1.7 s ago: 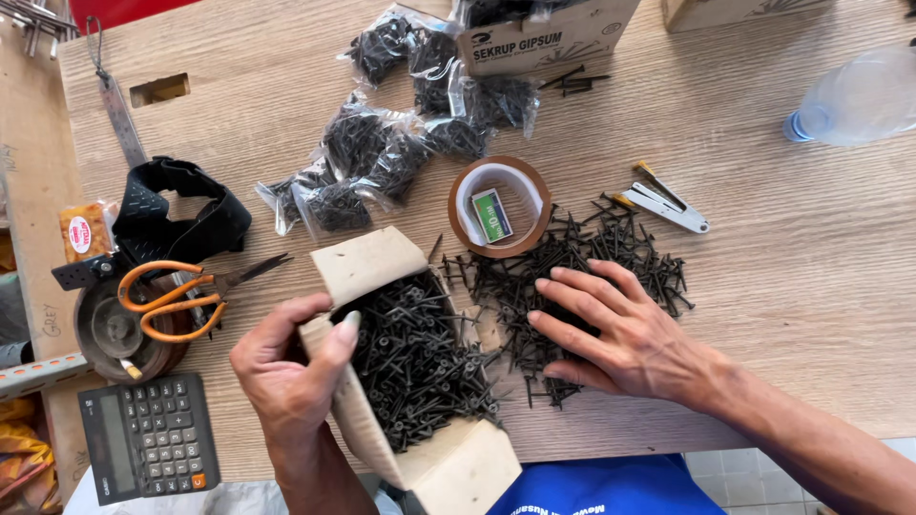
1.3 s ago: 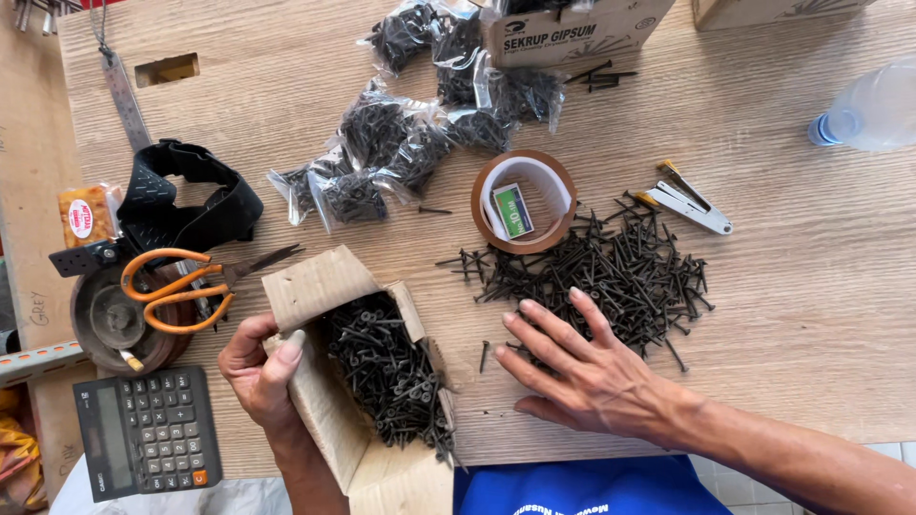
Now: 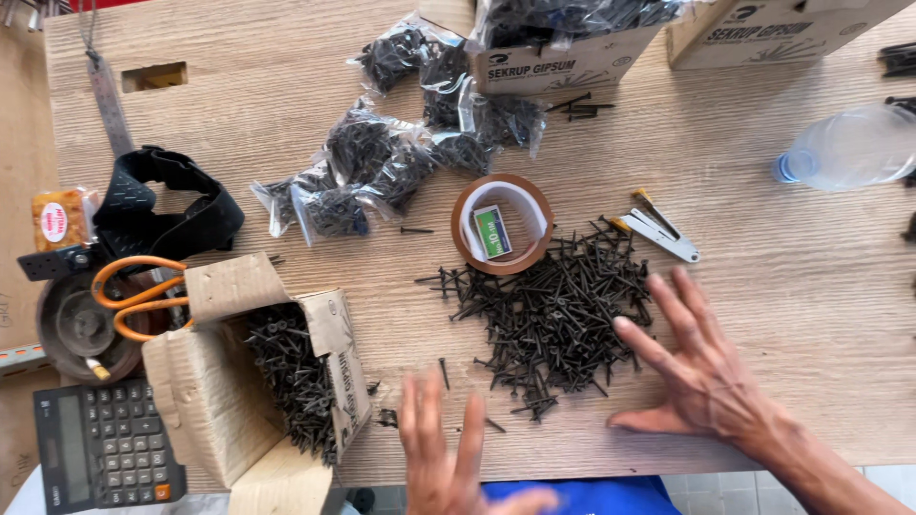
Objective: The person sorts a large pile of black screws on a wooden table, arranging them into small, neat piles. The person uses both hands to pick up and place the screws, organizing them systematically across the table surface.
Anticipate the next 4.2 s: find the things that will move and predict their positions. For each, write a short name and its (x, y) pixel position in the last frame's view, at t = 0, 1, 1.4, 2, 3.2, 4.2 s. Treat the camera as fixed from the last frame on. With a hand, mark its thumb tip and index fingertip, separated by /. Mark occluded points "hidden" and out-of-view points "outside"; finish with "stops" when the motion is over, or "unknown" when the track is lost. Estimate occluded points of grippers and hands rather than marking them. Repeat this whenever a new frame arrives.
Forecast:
large pile of black screws: (551, 308) (473, 298) (458, 290) (446, 282) (457, 291) (470, 286)
brown tape roll with staple box inside: (502, 223) (440, 219) (414, 211) stops
left hand: (540, 512)/(480, 404) (499, 354)/(440, 292) (492, 351)/(428, 293) (494, 342)/(456, 298) (566, 338)/(547, 265) (600, 352)/(580, 265)
right hand: (609, 425)/(623, 322) (496, 367)/(477, 270) (494, 369)/(474, 261) (482, 346)/(484, 261) (553, 363)/(558, 282) (619, 305)/(630, 264)

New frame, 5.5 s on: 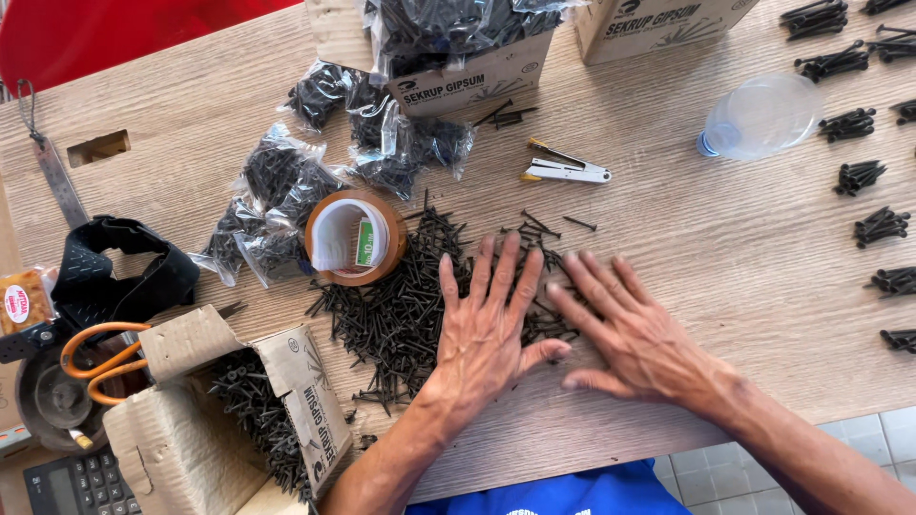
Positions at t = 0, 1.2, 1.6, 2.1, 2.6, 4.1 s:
left hand: (573, 351)/(536, 251) (586, 356)/(541, 242) (570, 351)/(527, 248) (577, 399)/(536, 285) (573, 390)/(520, 286) (580, 388)/(565, 293)
right hand: (562, 386)/(548, 290) (538, 396)/(544, 268) (541, 382)/(537, 265) (547, 399)/(555, 298) (552, 402)/(566, 287) (595, 385)/(598, 308)

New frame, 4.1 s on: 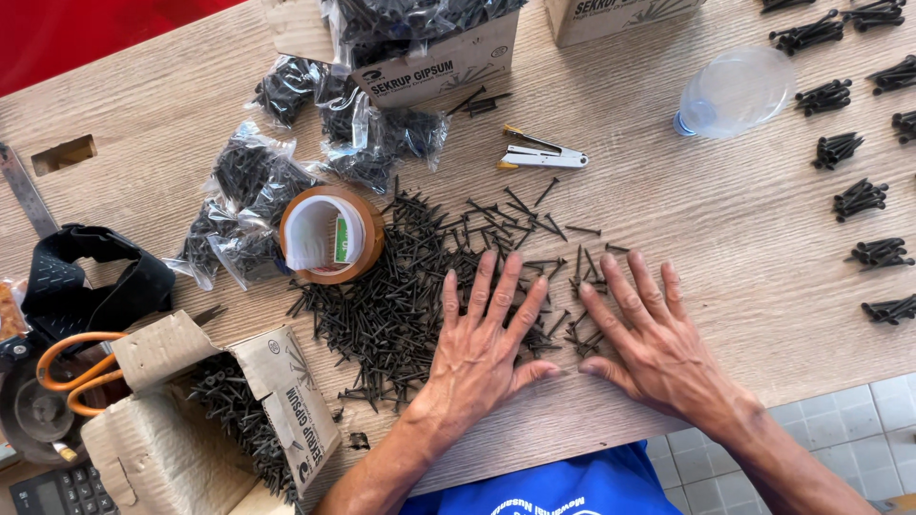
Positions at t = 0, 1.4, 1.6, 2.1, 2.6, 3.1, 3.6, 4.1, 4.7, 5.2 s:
small bundle of black screws: hidden hidden hidden hidden hidden hidden (579, 338) (569, 339) (581, 377) (582, 384)
left hand: (564, 374)/(545, 280) (553, 349)/(547, 304) (555, 350)/(556, 320) (561, 355)/(557, 312) (543, 331)/(557, 319) (553, 326)/(563, 320) (560, 334)/(569, 334) (548, 336)/(551, 328) (583, 381)/(573, 361) (569, 381)/(578, 371)
right hand: (579, 371)/(579, 293) (598, 332)/(598, 309) (595, 345)/(596, 318) (583, 356)/(587, 309) (593, 348)/(595, 341) (592, 351)/(594, 343) (586, 353)/(583, 345) (590, 352)/(584, 342) (588, 385)/(587, 369) (586, 339)/(585, 329)

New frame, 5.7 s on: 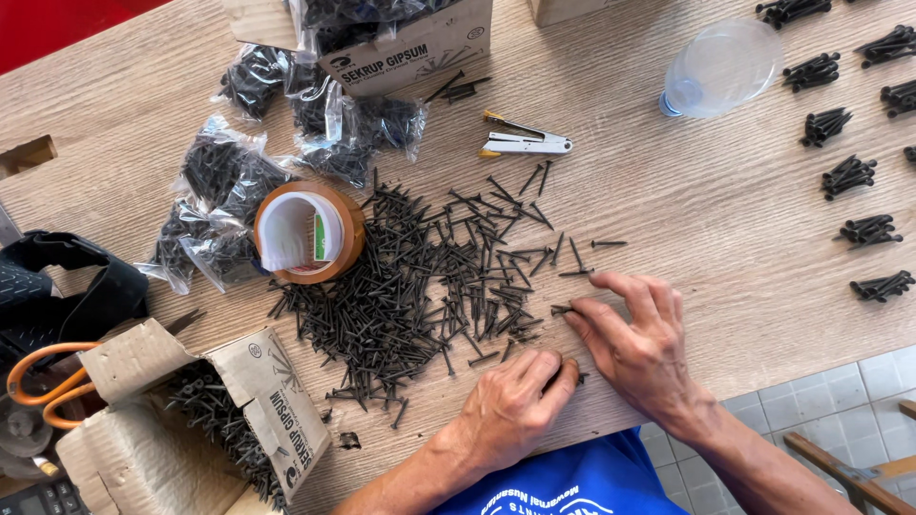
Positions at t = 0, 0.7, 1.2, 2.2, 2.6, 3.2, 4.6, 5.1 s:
left hand: (561, 370)/(570, 365) (570, 376)/(567, 347) (566, 373)/(559, 330) (564, 373)/(572, 348) (575, 384)/(573, 356) (573, 374)/(582, 342) (570, 386)/(565, 338) (565, 388)/(573, 341)
right hand: (569, 312)/(576, 303) (574, 335)/(579, 297) (582, 358)/(570, 331) (603, 381)/(590, 365) (605, 375)/(592, 368) (592, 392)/(590, 352) (590, 387)/(586, 347) (586, 389)/(578, 341)

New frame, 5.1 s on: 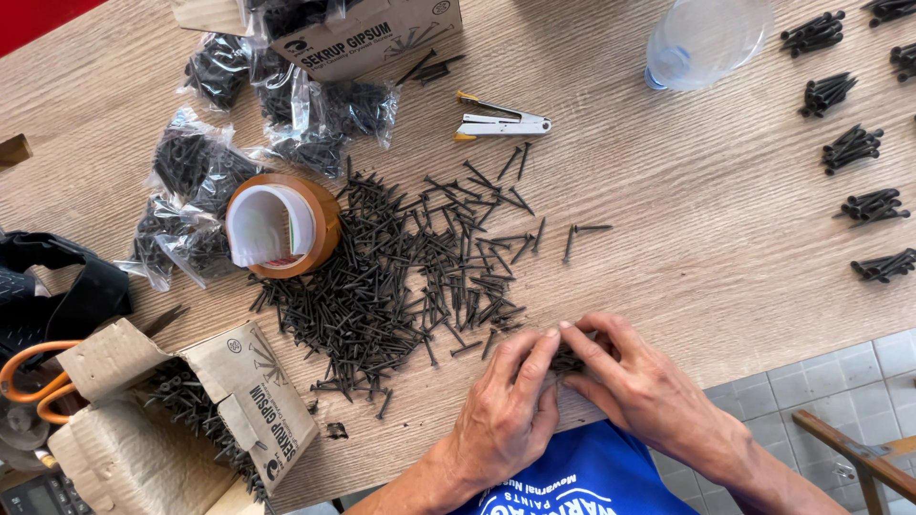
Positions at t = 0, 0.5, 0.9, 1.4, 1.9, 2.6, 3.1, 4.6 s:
clear plastic bottle-top funnel: (707, 42) (707, 42) (707, 42) (707, 42) (520, 17) stops
small bundle of black screws: (567, 359) (559, 357) (634, 334) (663, 275) (680, 78) outside stops
left hand: (548, 378)/(553, 331) (542, 369)/(551, 328) (601, 362)/(631, 314) (715, 106)/outside (552, 57)/outside (552, 69)/outside (486, 166)/(446, 125) (542, 301)/(546, 279)
right hand: (573, 377)/(563, 329) (572, 365)/(560, 338) (644, 339)/(627, 323) (668, 296)/(666, 266) (682, 94)/(684, 70) (687, 20)/outside (616, 171)/(610, 156) (573, 303)/(565, 296)

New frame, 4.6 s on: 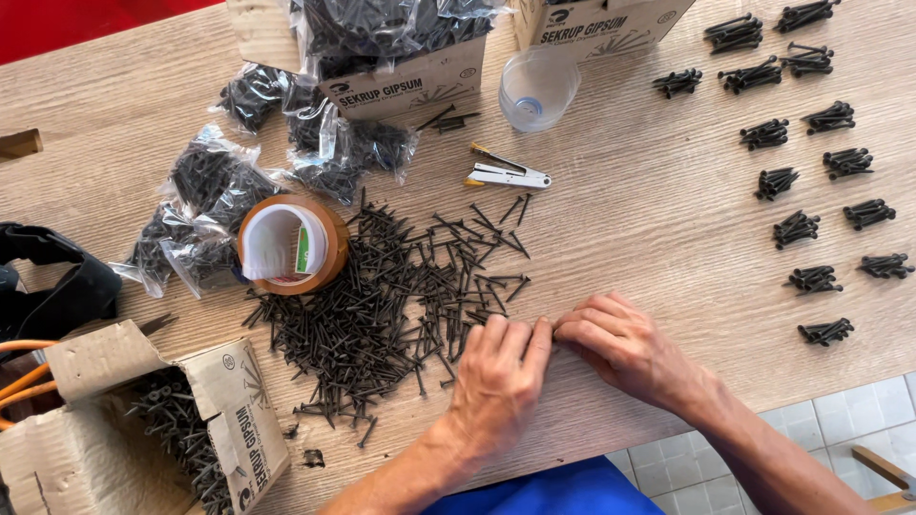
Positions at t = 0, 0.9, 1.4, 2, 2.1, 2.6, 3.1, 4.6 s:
small bundle of black screws: (554, 335) (558, 344) (559, 351) (562, 353) (562, 352) (562, 352) (561, 352) (554, 350)
few black screws: hidden hidden (513, 218) (566, 256) (566, 255) (564, 259) (564, 260) (558, 347)
left hand: (538, 338)/(542, 318) (537, 343)/(543, 331) (533, 356)/(543, 341) (536, 355)/(546, 340) (536, 356)/(545, 340) (538, 357)/(545, 339) (534, 355)/(545, 338) (536, 347)/(537, 317)
right hand: (566, 342)/(559, 335) (564, 342)/(553, 333) (512, 256)/(513, 202) (573, 270)/(564, 241) (574, 272)/(564, 239) (551, 280)/(557, 237) (582, 275)/(556, 237) (560, 336)/(548, 328)

